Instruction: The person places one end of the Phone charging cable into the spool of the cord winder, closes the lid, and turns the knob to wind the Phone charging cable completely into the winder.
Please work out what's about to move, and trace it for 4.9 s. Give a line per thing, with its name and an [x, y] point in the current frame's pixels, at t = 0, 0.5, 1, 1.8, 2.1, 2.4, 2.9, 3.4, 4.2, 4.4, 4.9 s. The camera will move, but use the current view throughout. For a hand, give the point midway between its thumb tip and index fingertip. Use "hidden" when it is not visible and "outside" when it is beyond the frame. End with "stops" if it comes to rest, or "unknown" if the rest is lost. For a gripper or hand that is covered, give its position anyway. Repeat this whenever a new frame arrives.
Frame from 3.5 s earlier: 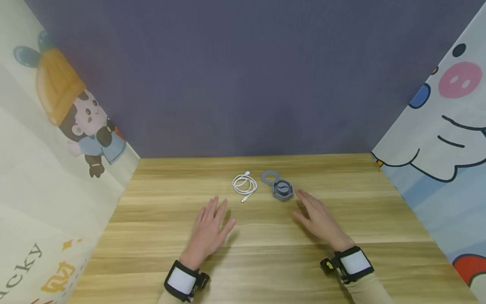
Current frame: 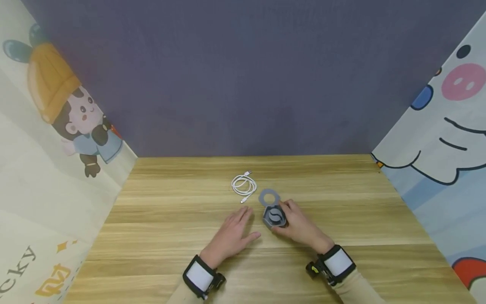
left hand: [258, 223] [262, 222] [266, 223] [269, 222] stops
right hand: [278, 216] [273, 220] [272, 222] stops

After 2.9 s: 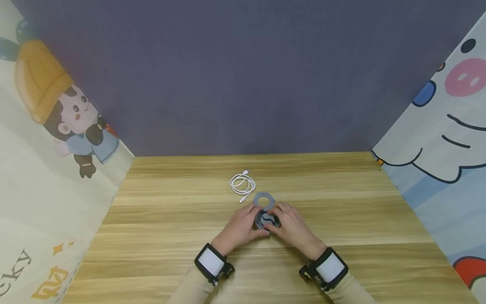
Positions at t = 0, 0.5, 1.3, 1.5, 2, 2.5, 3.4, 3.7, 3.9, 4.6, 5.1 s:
left hand: [269, 223] [269, 223] [269, 223] [269, 223] [269, 222] [255, 204] [242, 186] [241, 187] [241, 187] [238, 183] [233, 174]

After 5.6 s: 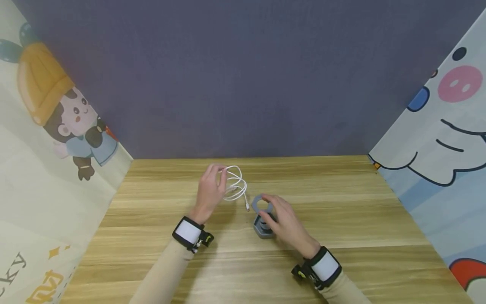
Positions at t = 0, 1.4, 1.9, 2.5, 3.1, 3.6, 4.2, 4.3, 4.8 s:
white phone charging cable: [235, 184] [236, 185] [234, 185] [230, 172] [233, 172] [236, 177] stops
left hand: [227, 170] [227, 170] [223, 169] [201, 161] [192, 163] [183, 165] [171, 167] [169, 167] [161, 168]
right hand: [263, 206] [243, 189] [234, 192] [257, 187] [279, 184] [291, 191] [309, 193] [311, 193] [325, 194]

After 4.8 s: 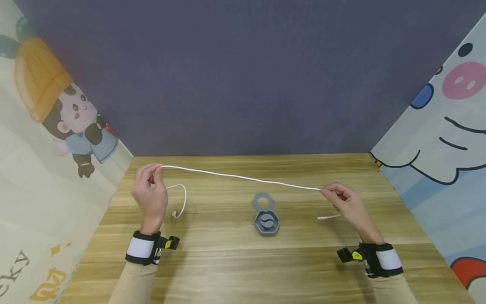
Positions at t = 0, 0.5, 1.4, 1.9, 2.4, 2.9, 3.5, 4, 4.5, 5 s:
white phone charging cable: [239, 177] [240, 179] [236, 201] [235, 210] [234, 209] [230, 209] [222, 205] [221, 205] stops
left hand: [161, 166] [158, 169] [179, 184] [188, 190] [208, 191] [242, 195] [261, 205] [265, 211] [262, 219] [262, 222]
right hand: [326, 193] [333, 194] [303, 192] [292, 196] [281, 197] [269, 205] [259, 216] [258, 218] [265, 220] [270, 221]

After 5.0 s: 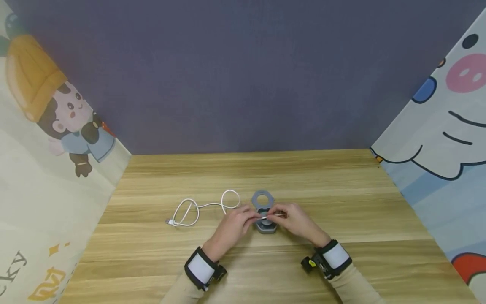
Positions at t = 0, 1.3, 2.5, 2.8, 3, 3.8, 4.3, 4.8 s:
right hand: [270, 219] [277, 222] [280, 223] [280, 224] [280, 224] [265, 228] stops

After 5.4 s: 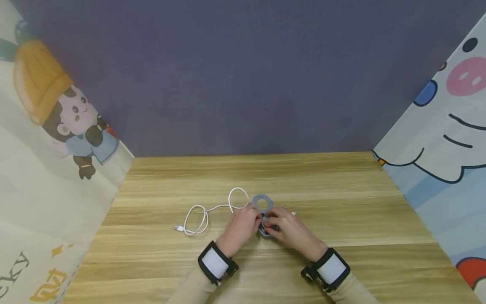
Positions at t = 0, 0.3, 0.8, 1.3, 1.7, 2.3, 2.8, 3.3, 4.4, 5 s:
right hand: [267, 230] [267, 227] [266, 222] [267, 222] [267, 222] [266, 223] [267, 222] [267, 221] [270, 201] [262, 197]

